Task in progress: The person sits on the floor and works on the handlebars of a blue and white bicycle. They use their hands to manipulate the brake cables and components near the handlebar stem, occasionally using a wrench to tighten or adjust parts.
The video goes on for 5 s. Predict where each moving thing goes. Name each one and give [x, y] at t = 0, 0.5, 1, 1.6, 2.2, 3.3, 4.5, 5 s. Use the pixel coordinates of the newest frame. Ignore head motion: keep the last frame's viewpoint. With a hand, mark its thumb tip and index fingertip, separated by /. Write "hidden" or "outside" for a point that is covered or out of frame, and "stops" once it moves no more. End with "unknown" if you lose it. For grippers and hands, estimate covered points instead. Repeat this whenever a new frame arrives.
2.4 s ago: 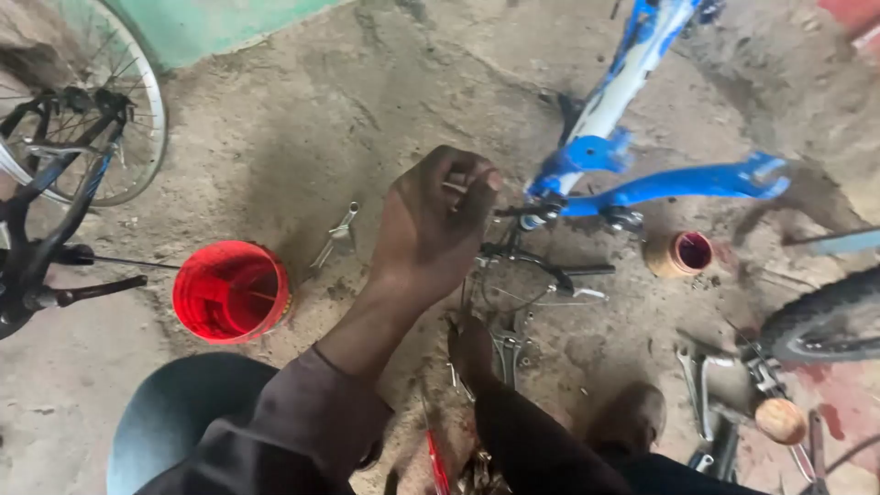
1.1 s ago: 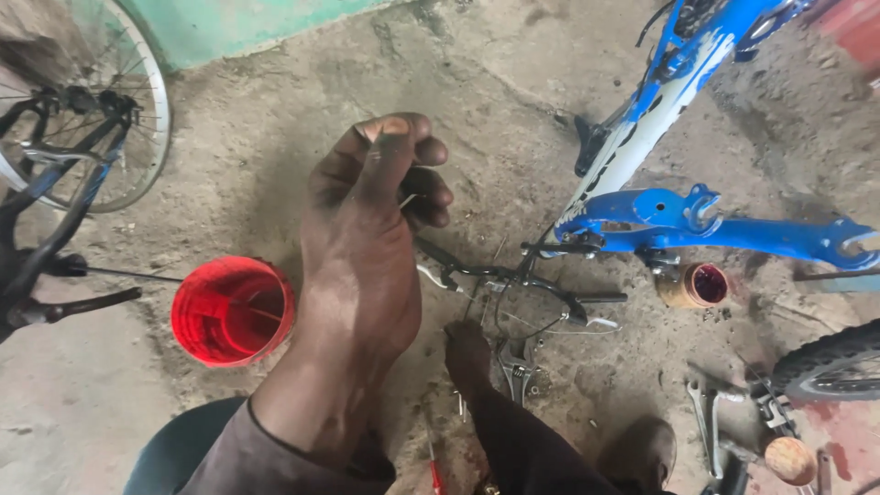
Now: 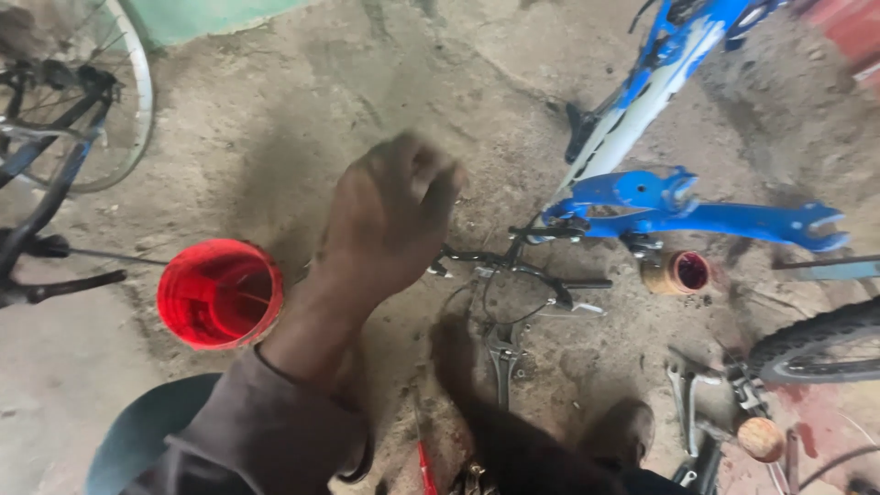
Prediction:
black brake cable housing: hidden [384, 230] [393, 186] [362, 117] hidden [416, 294] [414, 310] [411, 310]
thin steel brake cable: [512, 319] [512, 319] hidden hidden hidden [546, 342] [555, 347] [553, 347]
left hand: [452, 171]/[433, 175] [413, 173]/[411, 157] [437, 164]/[423, 130] [383, 118]/[401, 117] [523, 278]/[510, 293] [507, 285]/[518, 281] [517, 303]/[521, 296] [523, 308]/[521, 302]
right hand: [435, 334]/[438, 331] [421, 308]/[407, 302] [478, 302]/[479, 312] [531, 350]/[510, 342] [542, 320]/[519, 318] [558, 316]/[556, 306] [559, 322]/[561, 317] [557, 321]/[559, 316]

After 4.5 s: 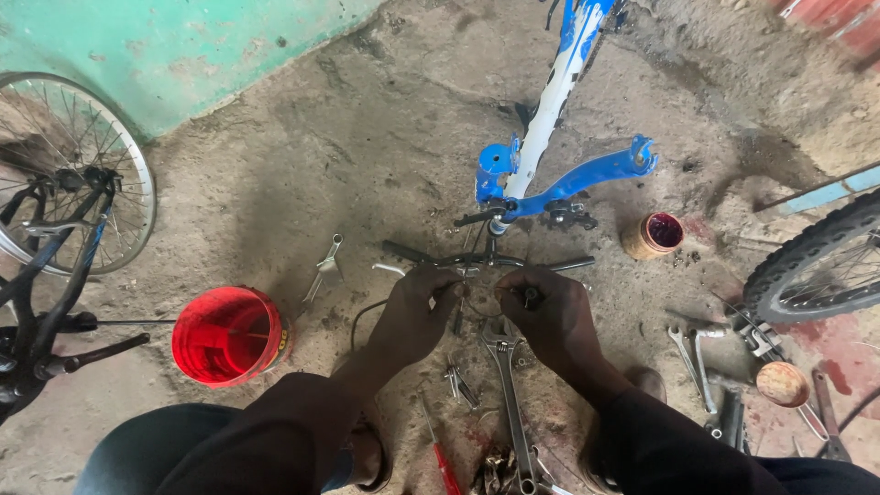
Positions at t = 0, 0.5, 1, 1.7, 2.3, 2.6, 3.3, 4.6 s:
black brake cable housing: [366, 308] [365, 309] [360, 306] [360, 297] [345, 299] [340, 295] [342, 294] hidden
left hand: [459, 287]/[464, 282] [465, 291]/[466, 287] [463, 292]/[464, 288] [464, 297]/[476, 294] [469, 298]/[472, 297] [470, 294]/[470, 294] [467, 298]/[469, 298] [426, 273]/[431, 270]
right hand: [500, 299]/[500, 294] [499, 298]/[500, 294] [498, 302]/[497, 297] [496, 304]/[492, 301] [495, 304]/[488, 297] [502, 306]/[496, 298] [496, 306]/[490, 307] [515, 289]/[515, 291]

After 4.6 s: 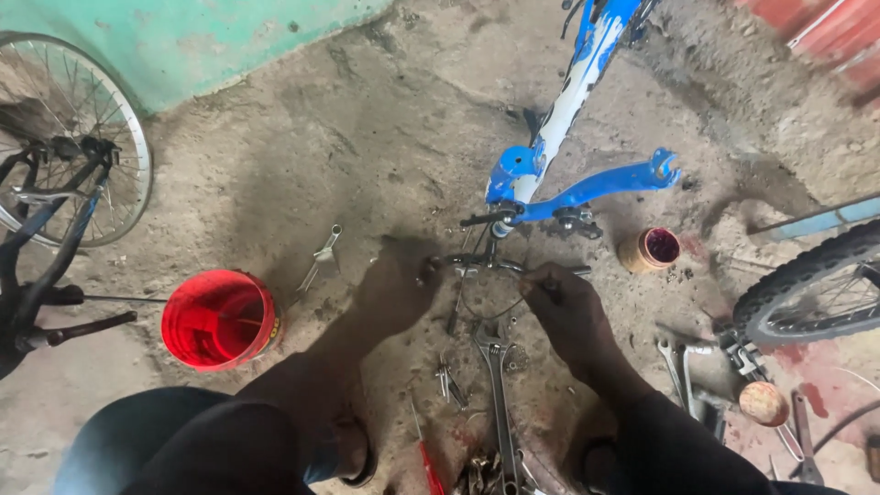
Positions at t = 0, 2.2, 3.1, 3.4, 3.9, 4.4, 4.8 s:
black brake cable housing: hidden [487, 294] [503, 264] [507, 265] [494, 270] [361, 320] [365, 299]
left hand: [436, 267]/[442, 264] [447, 277]/[444, 269] [471, 267]/[486, 268] [479, 273]/[493, 271] [478, 286]/[496, 276] [458, 279]/[481, 270] [460, 277]/[487, 274]
right hand: [524, 288]/[523, 290] [491, 302]/[485, 321] [546, 268]/[534, 260] [534, 272]/[544, 256] [538, 271]/[520, 242] [518, 280]/[507, 276] [517, 286]/[506, 282]

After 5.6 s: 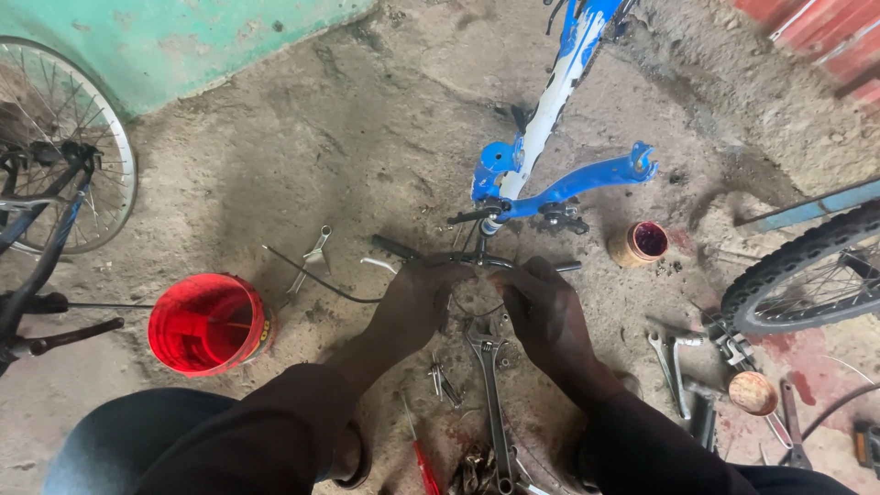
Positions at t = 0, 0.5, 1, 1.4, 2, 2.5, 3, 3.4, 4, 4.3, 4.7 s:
black brake cable housing: [349, 297] [334, 280] [317, 308] [317, 308] [315, 295] [334, 281] [331, 286] [332, 286] [363, 295] hidden hidden
left hand: [447, 280]/[479, 276] [449, 285]/[476, 282] [455, 286]/[474, 283] [446, 285]/[464, 286] [455, 297]/[469, 297] [454, 295]/[463, 295] [458, 298]/[469, 296] [461, 294]/[471, 293] [468, 287]/[473, 295] [471, 286]/[474, 287] [429, 268]/[441, 265]
right hand: [502, 286]/[491, 283] [500, 292]/[489, 290] [489, 298]/[483, 290] [492, 302]/[487, 298] [487, 305]/[482, 304] [497, 297]/[491, 297] [494, 296]/[491, 307] [493, 295]/[491, 309] [495, 301]/[490, 305] [495, 296]/[490, 303] [535, 266]/[526, 269]

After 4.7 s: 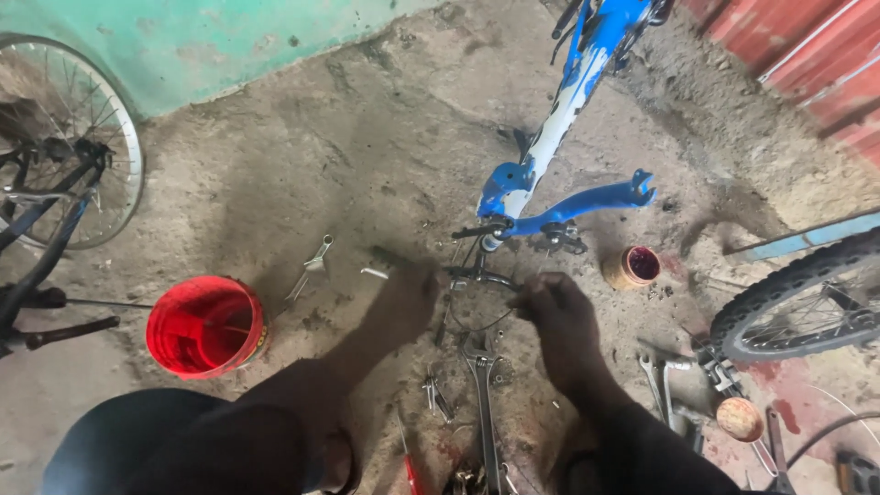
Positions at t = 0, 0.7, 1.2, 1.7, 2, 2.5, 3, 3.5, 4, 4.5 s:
small metal cable guide tube: hidden [515, 280] [512, 284] [531, 288] [531, 274] [529, 278] [528, 277] [507, 287] [512, 287] [505, 282]
left hand: [430, 282]/[441, 279] [471, 312]/[480, 310] [468, 308]/[483, 300] [450, 299]/[467, 292] [447, 298]/[467, 289] [451, 302]/[474, 293] [455, 306]/[474, 299] [469, 310]/[482, 307] [463, 307]/[475, 304] [452, 299]/[477, 281]
right hand: [534, 283]/[525, 286] [517, 300]/[510, 283] [514, 304]/[512, 279] [514, 299]/[514, 281] [544, 286]/[546, 267] [546, 282]/[540, 271] [549, 281]/[545, 268] [519, 296]/[522, 276] [511, 302]/[517, 279] [524, 295]/[516, 286]

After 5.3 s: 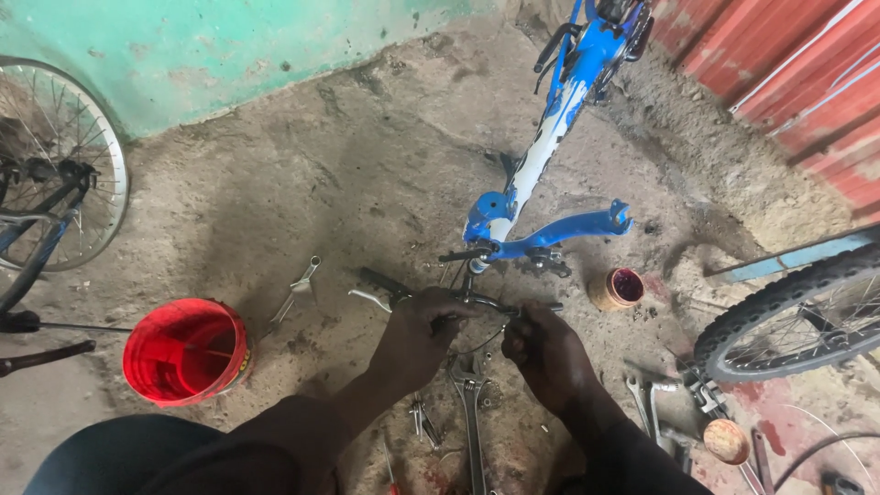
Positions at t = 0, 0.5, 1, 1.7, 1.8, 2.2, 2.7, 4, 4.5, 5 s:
thin steel brake cable: [484, 341] [485, 342] [487, 343] [488, 342] [488, 341] [488, 344] [488, 343] [478, 341] [468, 343] [459, 345]
small metal cable guide tube: [507, 312] [515, 310] [515, 309] [521, 308] [521, 307] [517, 311] [516, 310] [471, 315] [462, 315] [454, 315]
left hand: [456, 327]/[479, 312] [450, 327]/[472, 313] [454, 323]/[471, 311] [451, 324]/[474, 309] [453, 323]/[475, 310] [454, 327]/[478, 311] [455, 328]/[474, 314] [471, 339]/[471, 334] [470, 331]/[475, 322] [450, 315]/[463, 313]
right hand: [531, 308]/[531, 315] [532, 306]/[528, 304] [533, 308]/[525, 303] [544, 300]/[531, 300] [544, 301]/[532, 299] [543, 305]/[533, 303] [531, 309]/[518, 307] [498, 321]/[476, 323] [487, 334]/[472, 336] [477, 341]/[474, 342]

